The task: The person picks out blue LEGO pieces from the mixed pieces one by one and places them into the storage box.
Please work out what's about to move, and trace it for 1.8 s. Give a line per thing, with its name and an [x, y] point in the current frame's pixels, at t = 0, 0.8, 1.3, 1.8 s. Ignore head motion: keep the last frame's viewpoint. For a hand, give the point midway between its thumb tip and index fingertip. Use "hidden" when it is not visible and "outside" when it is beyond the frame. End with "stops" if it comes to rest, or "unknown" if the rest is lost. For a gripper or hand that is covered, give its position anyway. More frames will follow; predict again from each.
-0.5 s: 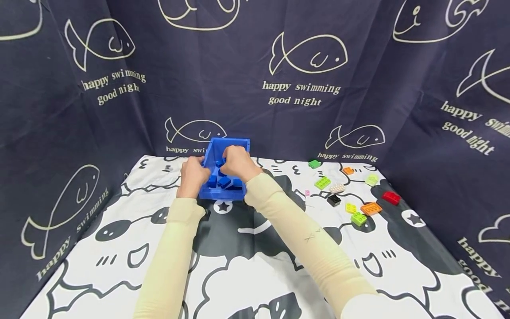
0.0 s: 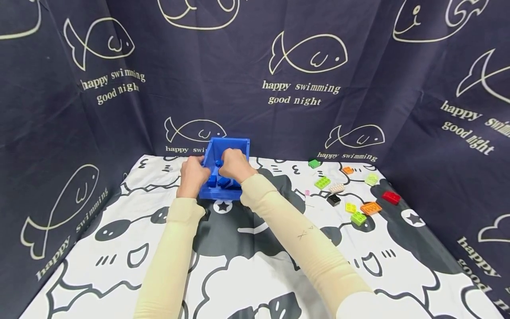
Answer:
left hand: [208, 162] [208, 162] [209, 160] [223, 154]
right hand: [229, 168] [231, 168] [242, 161] [270, 162]

